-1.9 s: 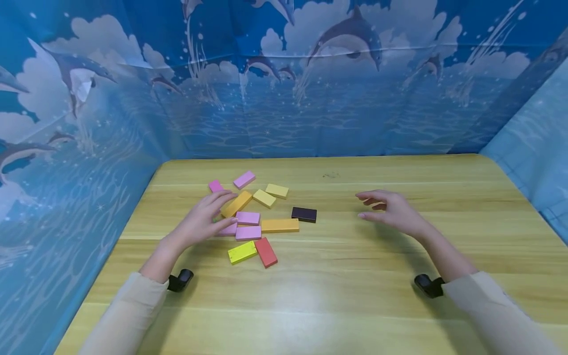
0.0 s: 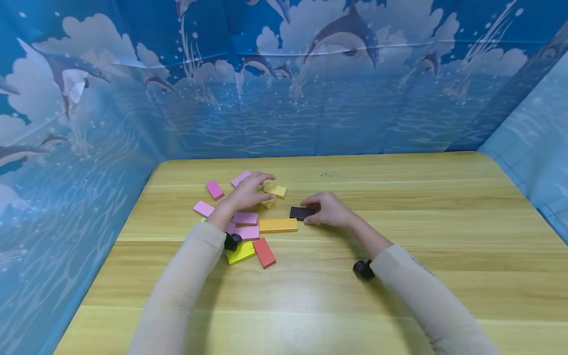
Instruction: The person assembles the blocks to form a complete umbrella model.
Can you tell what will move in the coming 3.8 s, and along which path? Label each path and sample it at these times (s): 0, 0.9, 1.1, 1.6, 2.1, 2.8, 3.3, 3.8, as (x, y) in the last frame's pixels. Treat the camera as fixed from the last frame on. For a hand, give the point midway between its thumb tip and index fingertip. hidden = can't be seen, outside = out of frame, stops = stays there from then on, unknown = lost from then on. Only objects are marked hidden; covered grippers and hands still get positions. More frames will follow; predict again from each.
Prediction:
black block: (302, 213) (303, 213) (306, 214) (323, 222) (345, 233) (349, 241) (348, 243) (344, 244)
left hand: (284, 187) (290, 190) (292, 191) (293, 193) (293, 193) (296, 194) stops
right hand: (310, 213) (312, 215) (314, 215) (333, 224) (355, 235) (359, 245) (356, 246) (352, 248)

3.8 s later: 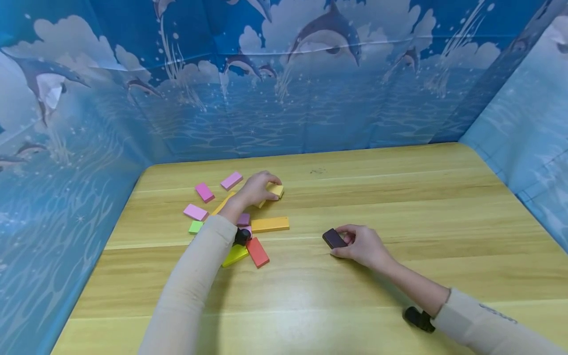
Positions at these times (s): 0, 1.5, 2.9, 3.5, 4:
black block: (335, 240) (330, 248) stops
pale yellow block: (275, 189) (292, 196) (302, 201) (310, 203) (314, 207)
left hand: (289, 191) (307, 198) (317, 204) (324, 207) (327, 211)
right hand: (342, 242) (338, 248) (343, 261) stops

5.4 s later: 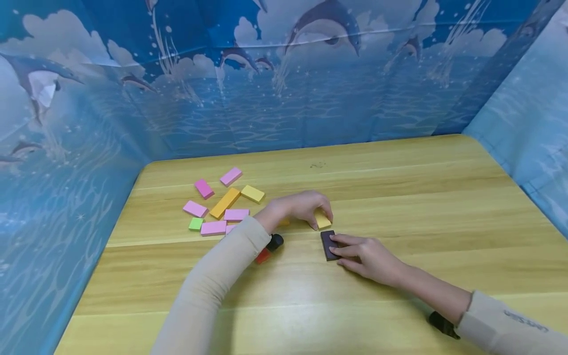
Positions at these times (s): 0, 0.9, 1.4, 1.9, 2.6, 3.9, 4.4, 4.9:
left hand: (334, 227) (336, 233) (336, 235) (336, 233) (326, 217) (264, 195) stops
right hand: (343, 256) (343, 258) (343, 262) (342, 261) (334, 247) stops

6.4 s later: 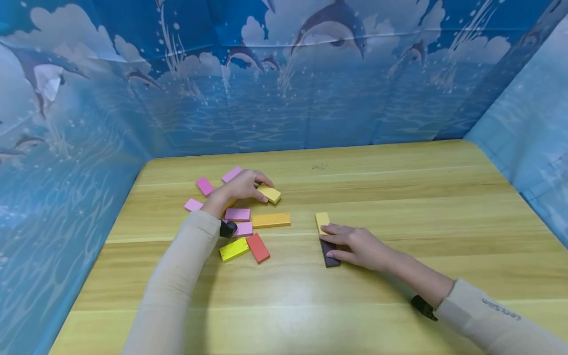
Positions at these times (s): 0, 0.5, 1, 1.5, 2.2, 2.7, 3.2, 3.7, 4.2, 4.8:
pale yellow block: (269, 193) (279, 194) (289, 196) (301, 198) (313, 200) (317, 202) (317, 203) stops
left hand: (279, 194) (291, 194) (301, 196) (311, 199) (324, 201) (327, 203) stops

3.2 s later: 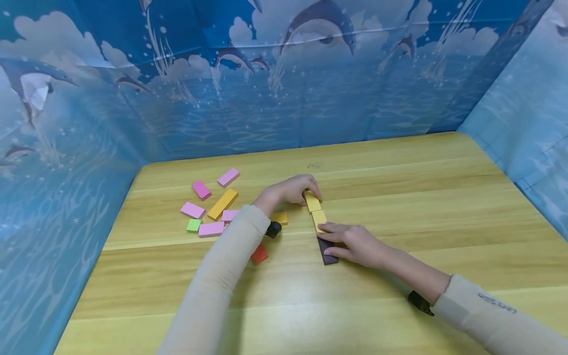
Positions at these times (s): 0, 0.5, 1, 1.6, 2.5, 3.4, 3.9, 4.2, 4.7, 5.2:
long orange block: (278, 218) (278, 218) (278, 218) (278, 218) (278, 218) (278, 218) (261, 229) (262, 228) (263, 227) (268, 223)
left hand: (322, 203) (324, 205) (324, 205) (325, 202) (290, 192) (274, 220) (276, 222) (276, 222) (277, 221) (279, 218)

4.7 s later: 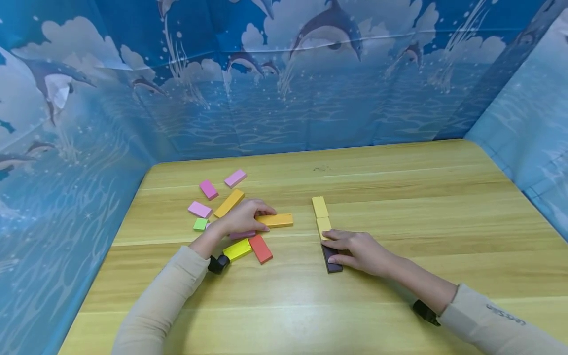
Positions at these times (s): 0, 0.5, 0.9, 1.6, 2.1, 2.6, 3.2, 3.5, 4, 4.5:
long orange block: (274, 220) (278, 217) (280, 212) (300, 194) (322, 184) (328, 186) (334, 188) stops
left hand: (282, 221) (284, 218) (286, 213) (306, 195) (328, 187) (334, 187) (339, 190) stops

